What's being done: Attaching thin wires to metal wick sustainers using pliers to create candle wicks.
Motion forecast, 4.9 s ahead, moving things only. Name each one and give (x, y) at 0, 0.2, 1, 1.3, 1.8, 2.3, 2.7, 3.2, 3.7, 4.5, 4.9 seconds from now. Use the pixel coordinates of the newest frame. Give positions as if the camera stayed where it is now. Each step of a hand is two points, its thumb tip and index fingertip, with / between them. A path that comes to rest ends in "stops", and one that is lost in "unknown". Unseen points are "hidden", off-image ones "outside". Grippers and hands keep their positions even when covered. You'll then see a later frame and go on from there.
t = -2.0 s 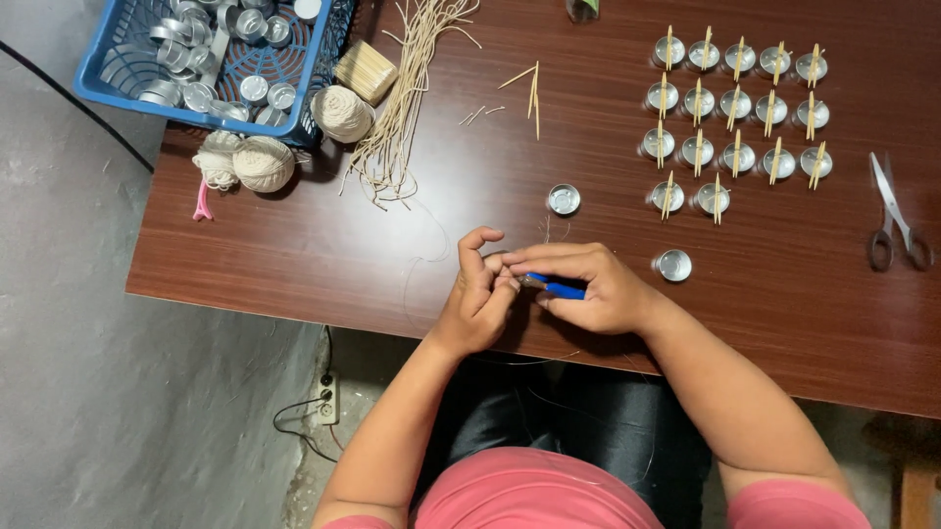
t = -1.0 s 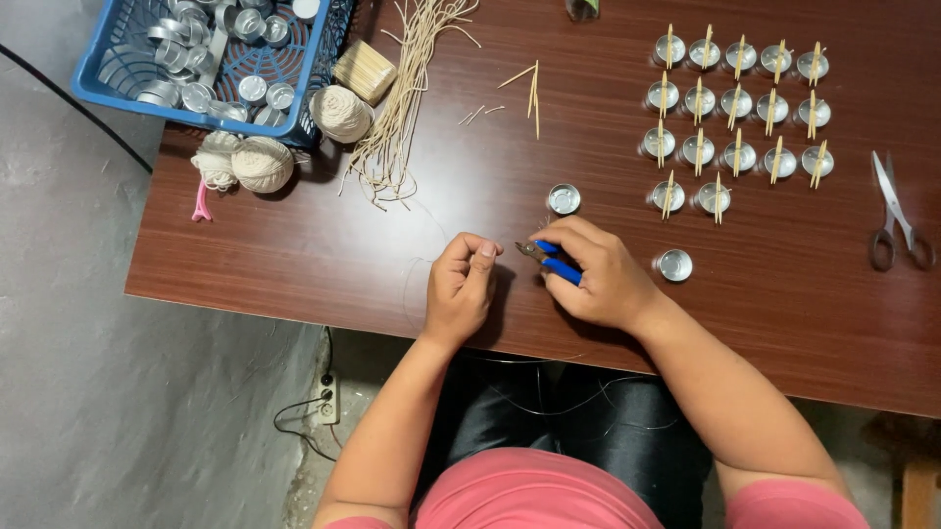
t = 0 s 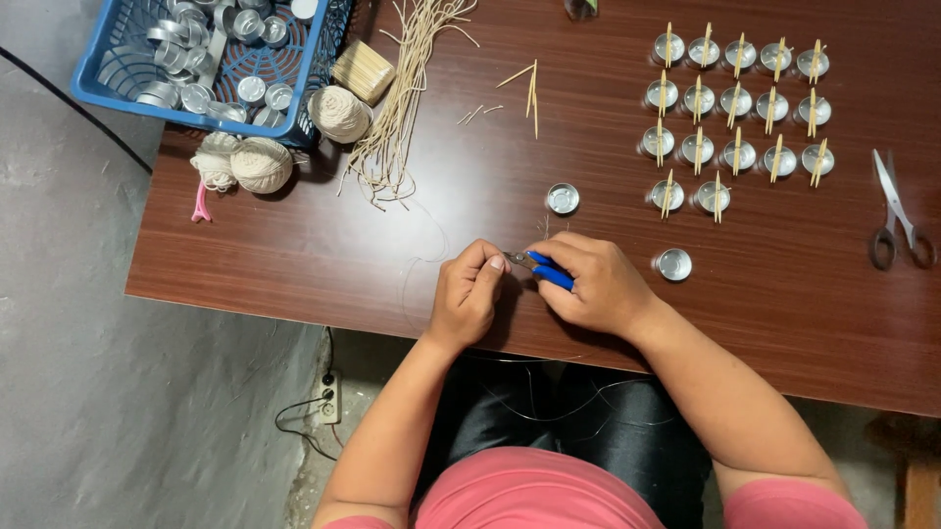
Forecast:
blue-handled pliers: (541, 267) (542, 268) (544, 282) (549, 274) (578, 249) (591, 235) (555, 267) (547, 273) (597, 235) (542, 265) (544, 265)
long thin wire: (503, 259) (504, 259) (517, 267) (499, 258) (508, 263) (507, 264) (521, 281) (525, 284) (506, 259) stops
left hand: (498, 256)/(509, 274) (501, 256)/(510, 274) (517, 267)/(519, 265) (495, 249)/(500, 249) (515, 257)/(515, 243) (505, 264)/(510, 259) (527, 286)/(511, 290) (530, 291)/(521, 292) (499, 252)/(509, 275) stops
right hand: (543, 275)/(529, 259) (545, 276)/(533, 260) (547, 291)/(540, 277) (553, 285)/(535, 264) (566, 259)/(542, 226) (577, 246)/(563, 224) (534, 278)/(525, 259) (541, 276)/(534, 263) (566, 234)/(576, 221) (535, 278)/(531, 254) (537, 277)/(533, 253)

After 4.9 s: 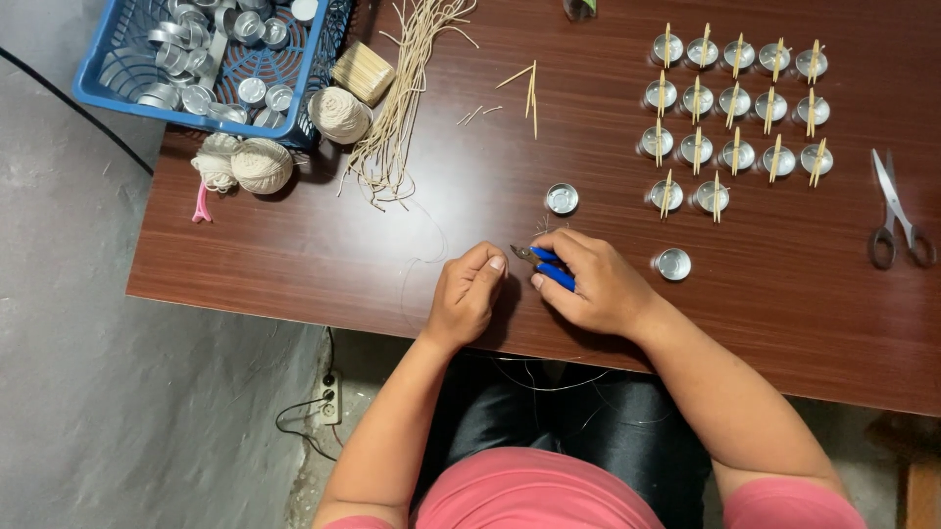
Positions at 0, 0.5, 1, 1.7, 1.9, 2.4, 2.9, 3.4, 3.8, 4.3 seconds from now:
blue-handled pliers: (544, 264) (546, 265) (547, 265) (544, 279) (545, 278) (568, 260) (584, 242) (561, 261) (569, 264) (597, 225)
long thin wire: (503, 260) (502, 260) (506, 262) (519, 267) (506, 261) (517, 265) (507, 261) (519, 274) (528, 273) (503, 264)
left hand: (498, 255)/(507, 282) (498, 254)/(505, 280) (500, 257)/(506, 282) (521, 267)/(523, 262) (508, 256)/(514, 256) (522, 265)/(522, 262) (509, 258)/(509, 247) (510, 266)/(524, 285) (521, 270)/(530, 293) (496, 259)/(511, 281)
right hand: (537, 276)/(532, 252) (537, 276)/(533, 251) (539, 271)/(535, 262) (540, 288)/(544, 276) (544, 287)/(542, 272) (550, 271)/(529, 233) (569, 254)/(555, 223) (536, 264)/(532, 251) (536, 263)/(540, 259) (574, 233)/(570, 211)

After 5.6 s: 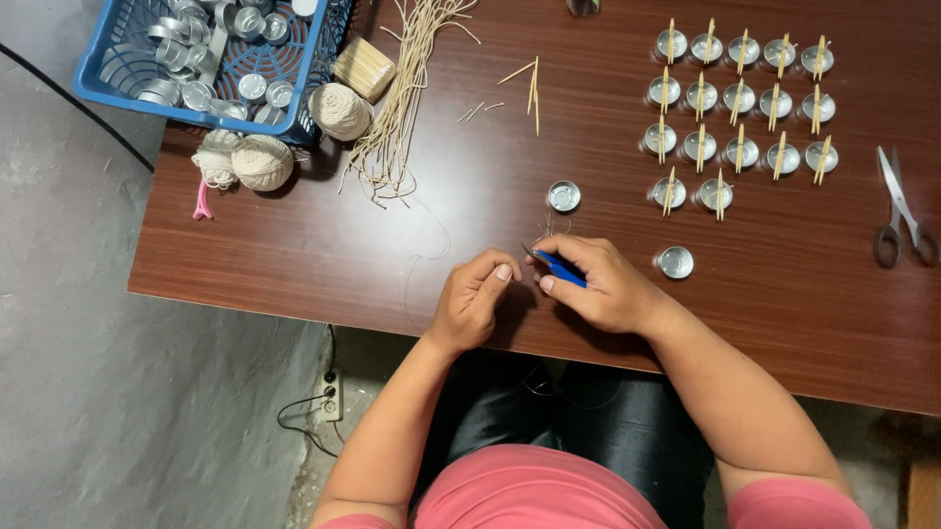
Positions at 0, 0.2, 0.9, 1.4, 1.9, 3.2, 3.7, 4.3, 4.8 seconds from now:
blue-handled pliers: (556, 266) (557, 268) (552, 274) (548, 275) (617, 212) (612, 214) (577, 258) (637, 206) (557, 256)
long thin wire: (513, 269) (514, 269) (506, 262) (505, 261) (517, 262) (521, 264) (529, 270) (498, 253) (496, 256)
left hand: (505, 267)/(521, 280) (509, 261)/(525, 277) (505, 261)/(502, 259) (506, 256)/(509, 253) (519, 260)/(521, 259) (521, 262)/(522, 266) (523, 263)/(532, 282) (485, 247)/(502, 264) (484, 250)/(501, 265)
right hand: (542, 280)/(529, 263) (542, 278)/(534, 269) (550, 282)/(545, 270) (550, 287)/(539, 271) (588, 223)/(587, 204) (596, 218)/(596, 200) (539, 261)/(545, 255) (607, 206)/(614, 198) (540, 268)/(536, 244)

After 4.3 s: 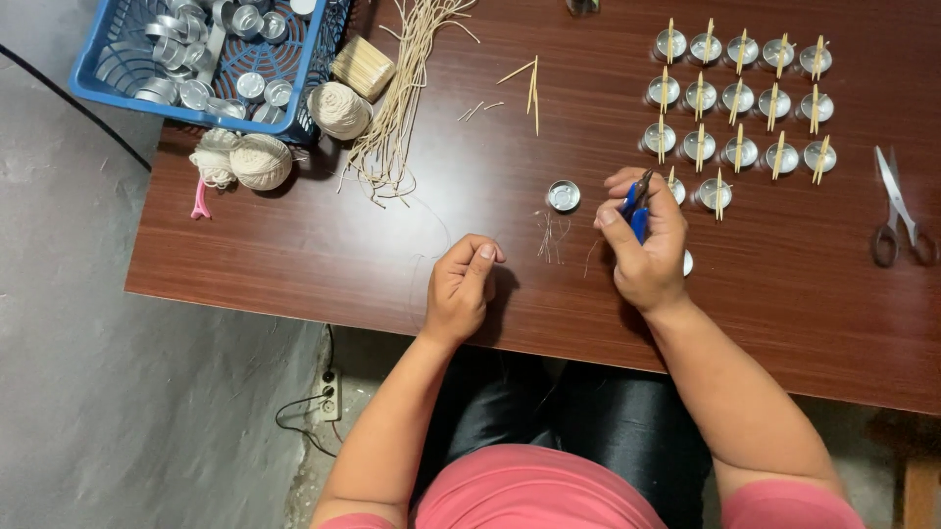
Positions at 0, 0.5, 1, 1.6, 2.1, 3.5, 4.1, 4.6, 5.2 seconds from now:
blue-handled pliers: (637, 206) (556, 256) stops
long thin wire: (497, 253) (495, 256) (509, 261) (517, 264) (514, 259) (503, 249) (509, 254) (517, 250) (519, 256)
left hand: (484, 247)/(501, 264) (483, 250)/(500, 265) (502, 256)/(516, 270) (511, 256)/(525, 271) (510, 253)/(523, 257) (499, 248)/(507, 245) (507, 251)/(510, 248) (513, 250)/(521, 244) (519, 254)/(522, 249)
right hand: (606, 206)/(613, 197) (539, 268)/(535, 243) (533, 271)/(530, 250) (536, 269)/(534, 250) (542, 269)/(537, 258) (544, 267)/(534, 251) (549, 262)/(543, 250) (552, 264)/(545, 252) (554, 271)/(540, 257)

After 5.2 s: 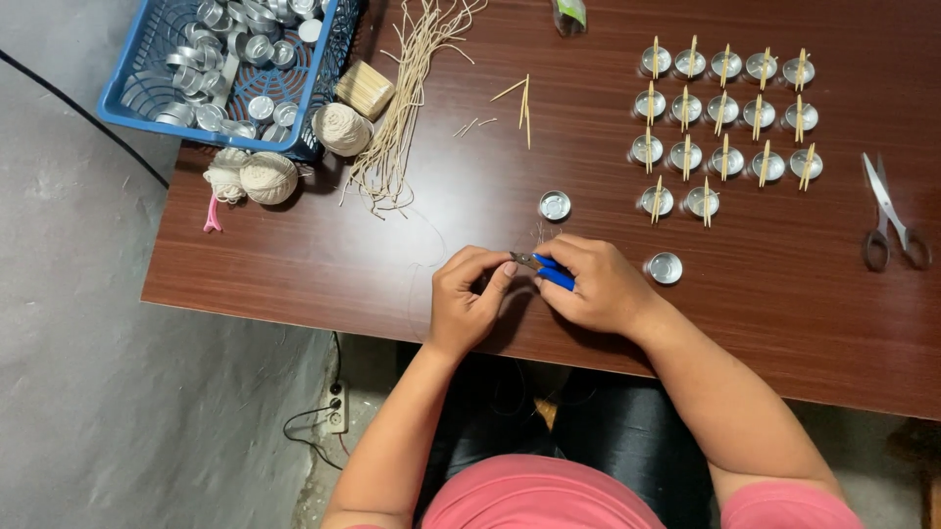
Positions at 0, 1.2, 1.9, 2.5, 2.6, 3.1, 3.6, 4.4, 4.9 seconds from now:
blue-handled pliers: (545, 269) (546, 284) (585, 235) (581, 241) (576, 247) (576, 232) (559, 266) (595, 228) (539, 268)
left hand: (511, 262)/(514, 257) (523, 271)/(524, 267) (522, 274)/(523, 270) (512, 267)/(514, 267) (510, 264)/(512, 266) (503, 261)/(505, 267) (524, 272)/(530, 273) (485, 254)/(503, 264) (492, 259)/(506, 266)
right hand: (546, 277)/(532, 264) (551, 298)/(547, 287) (555, 239)/(559, 228) (570, 255)/(563, 234) (574, 261)/(559, 237) (585, 245)/(576, 223) (520, 276)/(530, 264) (564, 235)/(571, 219) (531, 280)/(528, 253)

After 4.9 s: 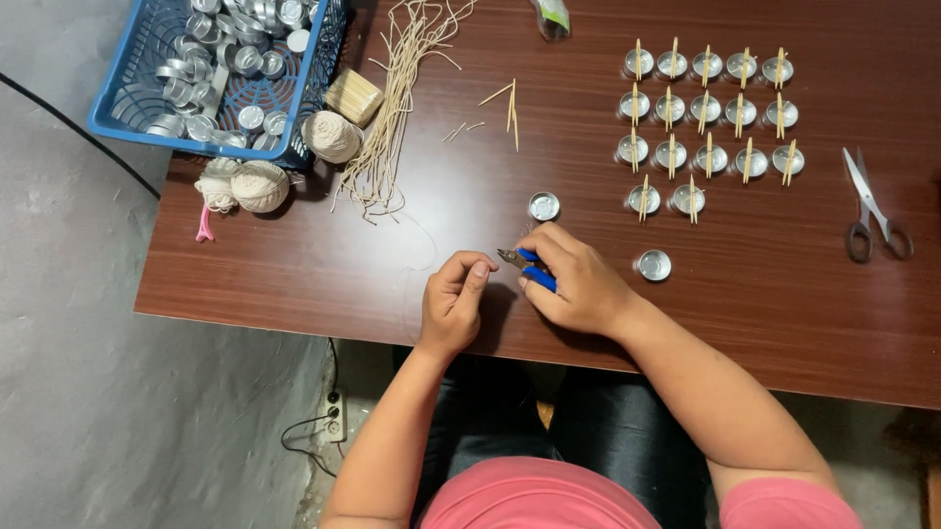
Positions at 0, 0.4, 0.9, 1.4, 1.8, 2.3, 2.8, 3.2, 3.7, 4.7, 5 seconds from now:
blue-handled pliers: (529, 267) (527, 270) (528, 272) (531, 273) (531, 284) (547, 261) (564, 250) (585, 226) (588, 214) (552, 264) (602, 219)
long thin wire: (490, 266) (489, 264) (493, 264) (494, 265) (497, 281) (491, 265) (518, 281) (515, 277) (508, 276) (514, 277) (506, 276)
left hand: (482, 260)/(497, 266) (482, 258)/(499, 264) (485, 264)/(499, 272) (489, 264)/(501, 272) (505, 278)/(495, 258) (491, 266)/(495, 264) (517, 280)/(525, 279) (515, 275)/(521, 274) (506, 274)/(509, 276) (502, 277)/(514, 289) (500, 272)/(510, 287)
right hand: (522, 280)/(518, 253) (522, 286)/(515, 261) (524, 285)/(517, 266) (531, 281)/(521, 269) (535, 292)/(525, 279) (535, 271)/(520, 242) (527, 265)/(527, 244) (553, 234)/(556, 218) (580, 221)/(577, 204) (525, 261)/(525, 261) (565, 221)/(573, 215)

